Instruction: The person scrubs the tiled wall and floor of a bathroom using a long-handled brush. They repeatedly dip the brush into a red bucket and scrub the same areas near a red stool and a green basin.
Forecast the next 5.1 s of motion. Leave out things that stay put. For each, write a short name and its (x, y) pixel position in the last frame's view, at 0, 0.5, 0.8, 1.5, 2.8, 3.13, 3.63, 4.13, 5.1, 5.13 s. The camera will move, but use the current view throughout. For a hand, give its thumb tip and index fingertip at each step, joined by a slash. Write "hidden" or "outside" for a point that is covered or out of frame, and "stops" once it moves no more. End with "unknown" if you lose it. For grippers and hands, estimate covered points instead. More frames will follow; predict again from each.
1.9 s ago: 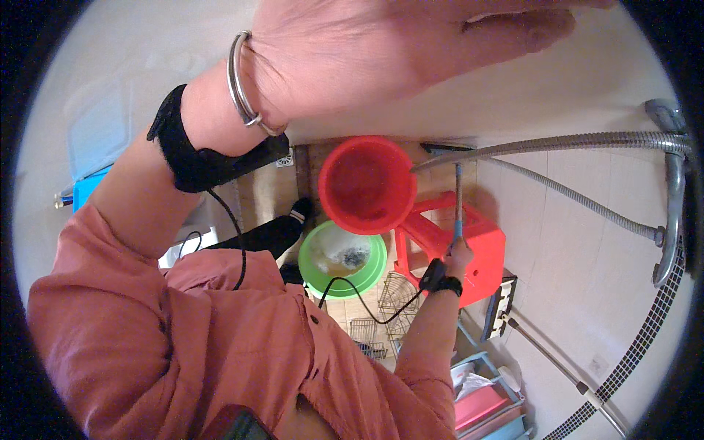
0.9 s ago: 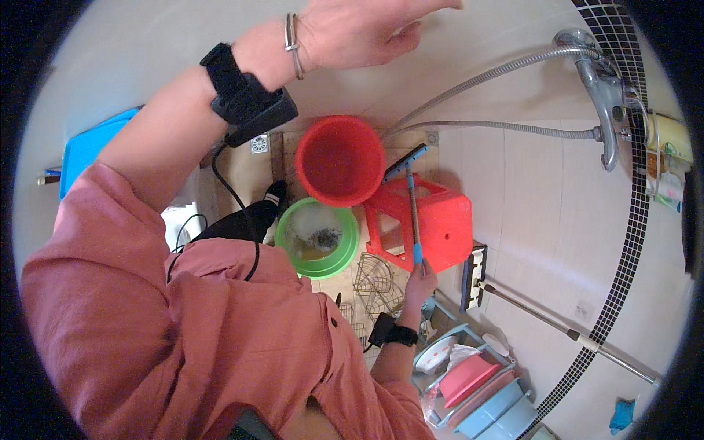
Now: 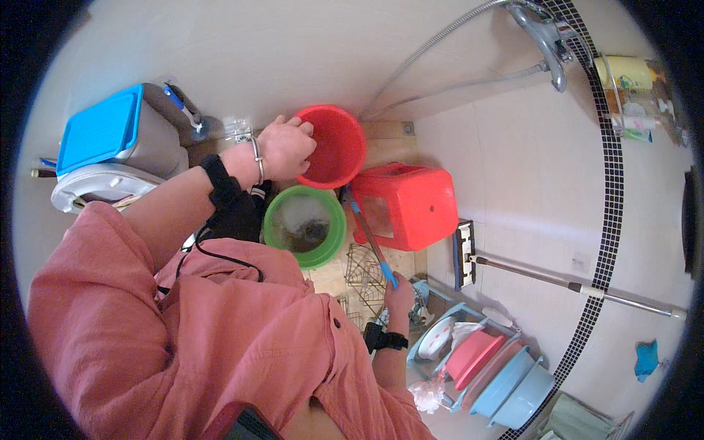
blue long-handled brush: (367, 233) (384, 213) (389, 195) (383, 183) (410, 223) (410, 199) (393, 173) (399, 169) (390, 179) (390, 179)
left hand: (301, 164)/(300, 153) (308, 182)/(302, 169) (297, 169)/(290, 159) (292, 145)/(285, 137) (324, 219)/(317, 201) (308, 200)/(301, 185) (286, 154)/(279, 145) (297, 140)/(291, 131) (327, 92)/(319, 89) (324, 92)/(316, 89)
right hand: (390, 281)/(396, 273) (415, 229)/(417, 227) (429, 197)/(429, 198) (411, 210)/(407, 216) (398, 299)/(395, 305) (410, 256)/(411, 261) (419, 212)/(419, 213) (428, 209)/(444, 207) (535, 18)/(535, 27) (535, 17)/(535, 25)

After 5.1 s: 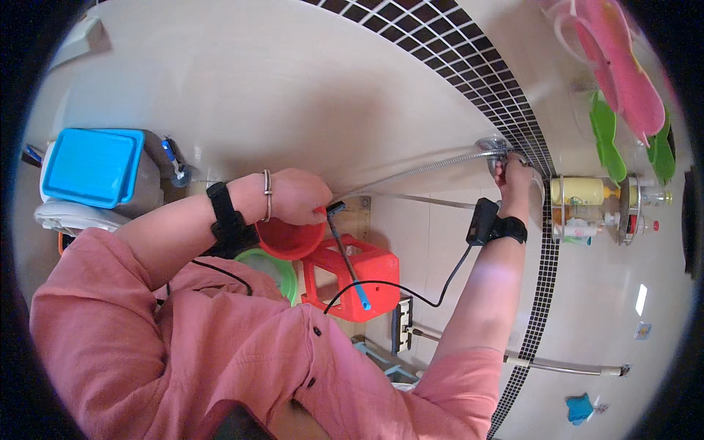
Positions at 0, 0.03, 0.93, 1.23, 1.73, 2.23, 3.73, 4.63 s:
chrome handheld shower head: (530, 170) (531, 170) (559, 221) (569, 212) (567, 233) (492, 306) (483, 229) (464, 286)
left hand: (321, 219)/(313, 210) (318, 219)/(311, 209) (306, 236)/(297, 224) (296, 230)/(287, 217) (290, 247)/(281, 234) (279, 326)/(270, 312) (235, 338)/(224, 324) (229, 317)/(213, 305)
right hand: (509, 153)/(506, 161) (509, 152)/(506, 160) (542, 213)/(539, 210) (562, 200)/(554, 192) (550, 220)/(545, 225) (465, 297)/(465, 297) (409, 250)/(420, 245) (420, 287)/(426, 286)

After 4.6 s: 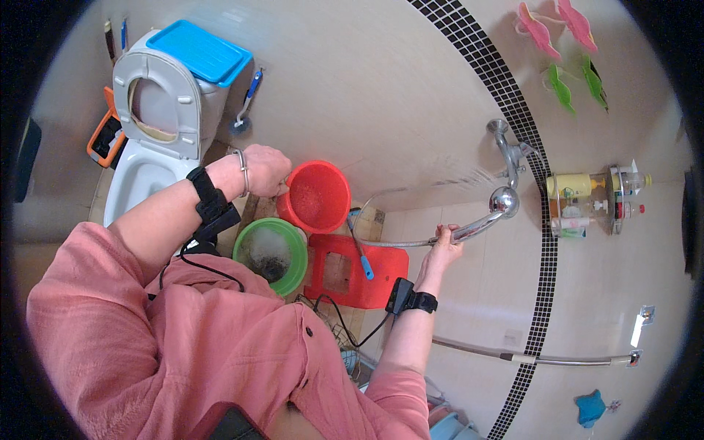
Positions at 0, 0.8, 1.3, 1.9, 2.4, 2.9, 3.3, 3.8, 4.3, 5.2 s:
chrome handheld shower head: (484, 220) (492, 245) (469, 241) (519, 268) (519, 296) (517, 297) (496, 270) (487, 234) (557, 188) (530, 153)
left hand: (284, 192)/(271, 181) (447, 191)/(453, 195) (486, 215)/(489, 219) (531, 159)/(543, 156) (531, 168)/(542, 164) (528, 171)/(533, 172) (449, 230)/(451, 227) (458, 227)/(460, 223) (539, 177)/(537, 176) (515, 141)/(516, 138)
right hand: (446, 226)/(451, 226) (457, 240)/(461, 241) (436, 240)/(441, 240) (486, 255)/(488, 257) (489, 278)/(489, 282) (489, 280)/(490, 285) (478, 257)/(473, 260) (482, 230)/(471, 230) (446, 262)/(438, 261) (390, 281)/(383, 280)

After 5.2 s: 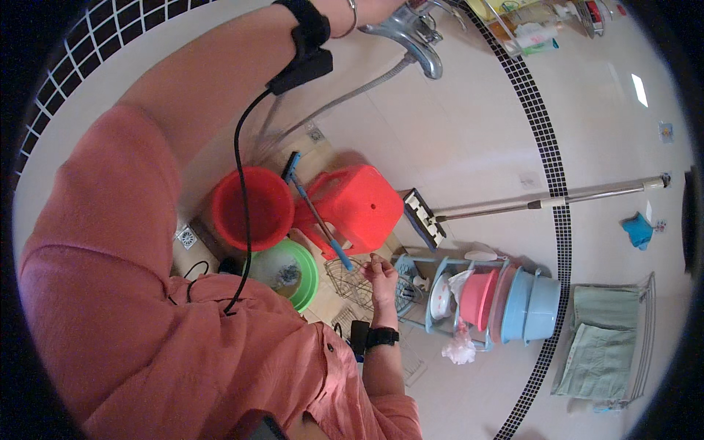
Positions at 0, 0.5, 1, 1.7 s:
blue long-handled brush: (317, 218) (315, 215) (309, 220) (325, 164)
chrome handheld shower head: (424, 3) (417, 11) (423, 25) (421, 9)
left hand: (382, 2)/outside (378, 30)/(385, 25) (395, 32)/(395, 19) (400, 34)/(398, 28)
right hand: (375, 258)/(369, 258) (334, 262)/(348, 261) (317, 268)/(324, 272) (339, 190)/(339, 192)

